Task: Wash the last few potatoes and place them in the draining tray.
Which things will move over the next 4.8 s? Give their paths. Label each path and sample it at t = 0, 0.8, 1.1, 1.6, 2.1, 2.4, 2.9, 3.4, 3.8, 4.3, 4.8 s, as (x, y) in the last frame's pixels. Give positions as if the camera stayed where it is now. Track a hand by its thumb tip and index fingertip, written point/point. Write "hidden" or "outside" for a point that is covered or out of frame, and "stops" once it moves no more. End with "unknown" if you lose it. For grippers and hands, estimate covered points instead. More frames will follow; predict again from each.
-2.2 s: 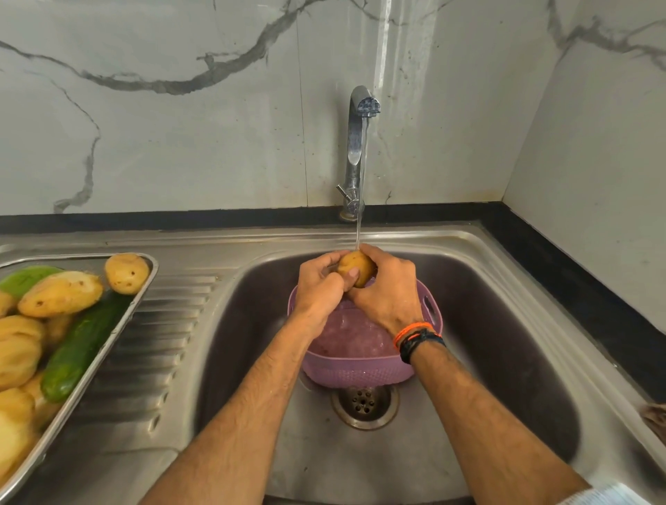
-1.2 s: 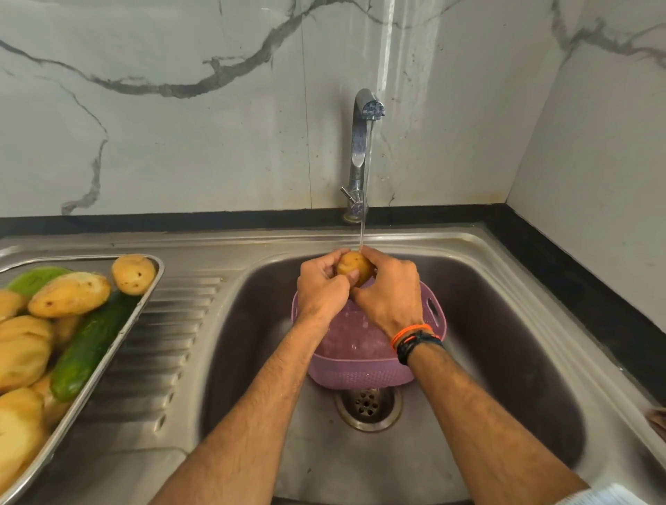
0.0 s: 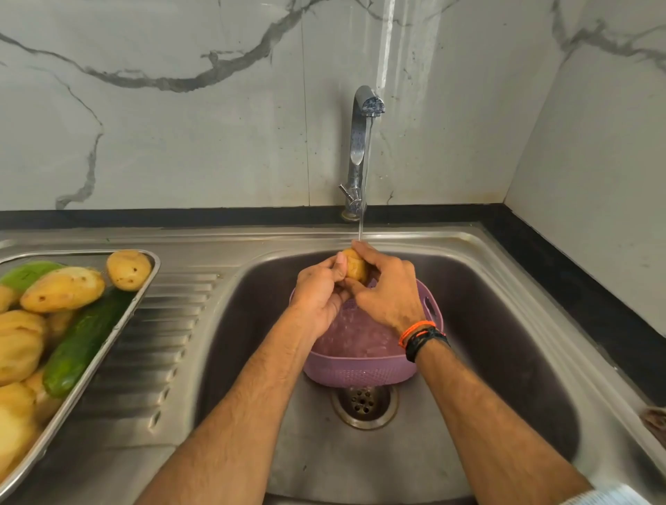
left hand: (345, 257)/(355, 256) (349, 261)/(357, 252) (360, 264)/(352, 243) (348, 265)/(342, 249) (350, 265)/(341, 249) (347, 266)/(339, 252) (354, 265)/(355, 254) (351, 263)/(363, 254) (350, 262)/(362, 255) (358, 265)/(364, 250) (347, 265)/(348, 253)
right hand: (345, 280)/(354, 241) (344, 278)/(347, 257) (352, 282)/(347, 261) (345, 278)/(345, 251) (346, 279)/(346, 252) (344, 280)/(343, 252) (348, 277)/(357, 246) (339, 291)/(351, 251) (338, 290)/(351, 251) (346, 290)/(352, 252) (350, 280)/(359, 242)

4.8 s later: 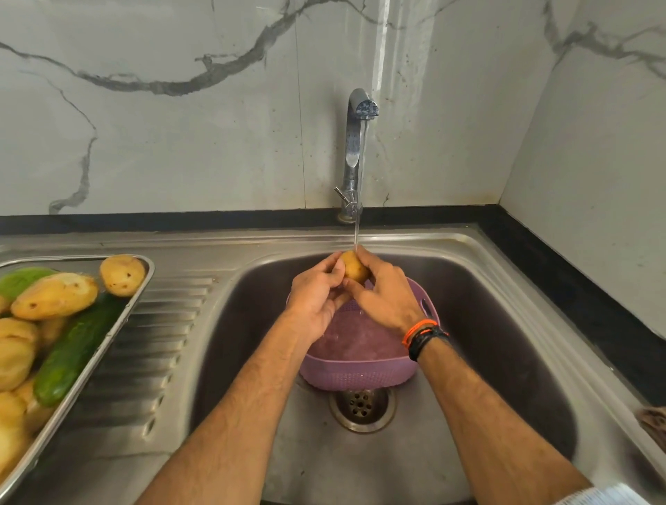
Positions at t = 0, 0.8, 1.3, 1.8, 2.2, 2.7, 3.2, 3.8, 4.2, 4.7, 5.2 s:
left hand: (344, 268)/(344, 255) (343, 267)/(340, 251) (346, 271)/(340, 251) (359, 279)/(348, 248) (363, 281)/(367, 259) (364, 283)/(354, 253) (365, 281)/(356, 256) (345, 269)/(350, 262) (339, 270)/(344, 266) (341, 269)/(346, 266) (346, 266)/(344, 268)
right hand: (346, 283)/(355, 245) (352, 282)/(343, 261) (351, 278)/(343, 264) (350, 283)/(342, 266) (355, 288)/(347, 264) (355, 291)/(343, 268) (351, 289)/(343, 257) (344, 294)/(349, 250) (342, 290)/(354, 253) (341, 290)/(352, 253) (347, 288)/(359, 255)

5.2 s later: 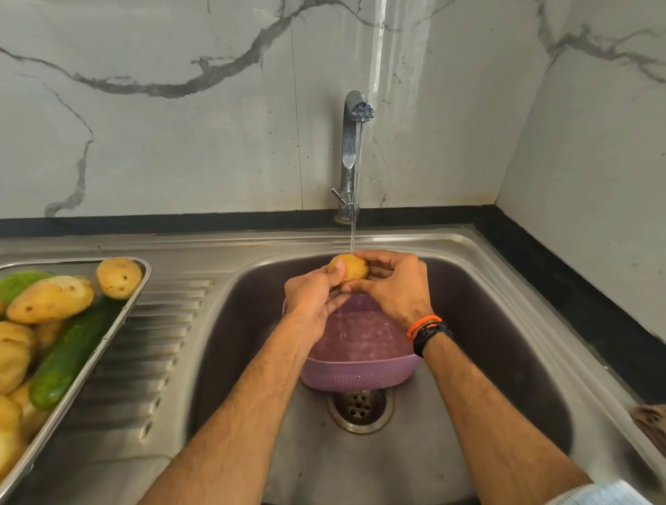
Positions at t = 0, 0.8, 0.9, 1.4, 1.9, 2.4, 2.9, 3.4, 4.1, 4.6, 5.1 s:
small yellow potato: (349, 269) (347, 269) (348, 269) (351, 274) (351, 266) (349, 272) (345, 271) (351, 265) (346, 272) (349, 273) (328, 281)
left hand: (343, 267)/(342, 269) (342, 280)/(345, 271) (342, 280)/(345, 270) (343, 281)/(346, 269) (338, 266)/(343, 257) (350, 276)/(342, 257) (347, 275)/(343, 255) (340, 264)/(342, 257) (338, 272)/(335, 258) (340, 271)/(336, 261) (354, 294)/(322, 268)
right hand: (344, 289)/(356, 256) (338, 288)/(352, 251) (337, 289)/(351, 252) (337, 292)/(348, 252) (341, 286)/(355, 251) (349, 289)/(345, 253) (345, 284)/(338, 258) (342, 274)/(352, 256) (342, 290)/(347, 253) (343, 289)/(354, 259) (355, 304)/(341, 274)

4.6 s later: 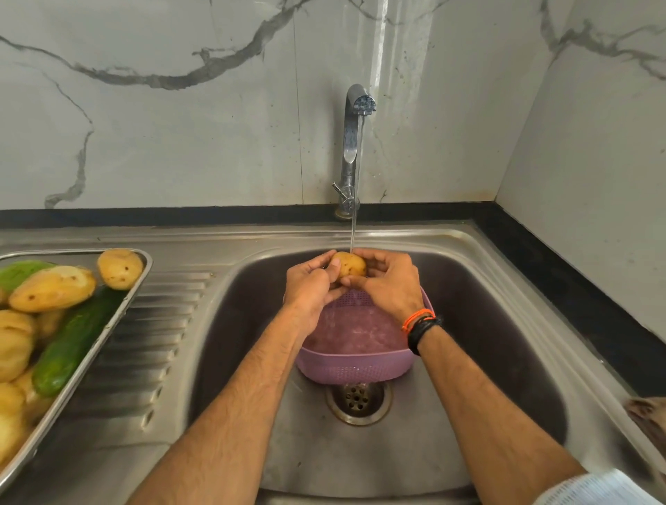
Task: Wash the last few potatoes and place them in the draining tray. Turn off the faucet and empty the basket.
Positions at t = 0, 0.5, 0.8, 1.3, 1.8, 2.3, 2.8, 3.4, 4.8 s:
small yellow potato: (349, 267) (328, 274) (290, 312) (281, 255) (279, 324) (7, 264) outside hidden hidden
left hand: (340, 265)/(336, 255) (354, 288)/(322, 261) (318, 341)/(295, 298) (313, 295)/(280, 237) (296, 371)/(278, 313) outside outside outside (345, 296)/(334, 283)
right hand: (342, 282)/(354, 253) (354, 297)/(340, 268) (337, 337)/(325, 307) (326, 377)/(327, 350) (308, 370)/(312, 335) (96, 324)/(108, 298) outside/(14, 264) outside/(33, 265) (361, 228)/(373, 229)

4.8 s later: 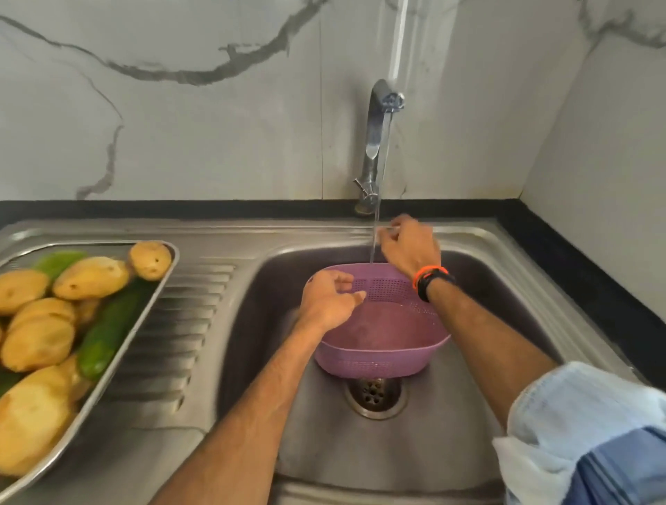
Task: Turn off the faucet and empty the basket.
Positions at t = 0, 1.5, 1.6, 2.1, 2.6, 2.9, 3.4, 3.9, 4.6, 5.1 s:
pink plastic colander basket: (379, 320) (371, 316) (376, 303) (372, 264) (377, 317) (381, 304) (377, 329) (377, 337) (298, 268) (226, 210)
left hand: (363, 293)/(352, 280) (324, 287)/(321, 309) (304, 273)/(318, 297) (255, 225)/(273, 246) (310, 243)/(297, 272) (311, 225)/(299, 242) (357, 256)/(318, 267) (352, 271)/(315, 286) (218, 174)/(208, 188) (133, 120)/(137, 134)
right hand: (380, 227)/(392, 227) (412, 289)/(429, 310) (428, 266)/(428, 294) (506, 224)/(461, 246) (462, 241)/(467, 265) (477, 227)/(461, 256) (450, 254)/(453, 265) (465, 275)/(458, 274) (357, 175)/(372, 181) (233, 114)/(263, 134)

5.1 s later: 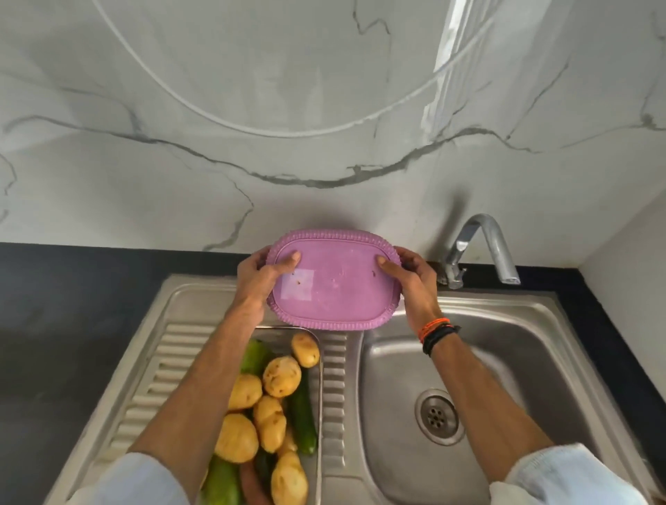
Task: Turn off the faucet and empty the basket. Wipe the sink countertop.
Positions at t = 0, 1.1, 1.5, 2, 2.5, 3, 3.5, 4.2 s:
pink plastic colander basket: (333, 279) (317, 275) (313, 269) stops
brown cloth: outside outside outside outside outside outside (620, 411) (561, 298)
left hand: (301, 259)/(290, 252) (281, 255)/(268, 252) (313, 292)/(288, 276) (568, 465)/(548, 430) outside/(650, 497) (639, 494)/(636, 463) (573, 371)/(559, 350) (552, 337)/(536, 315)
right hand: (378, 261)/(387, 253) (353, 254)/(372, 248) (390, 302)/(407, 286) (601, 493)/(607, 468) outside outside (614, 396)/(621, 375) (552, 285)/(555, 277)

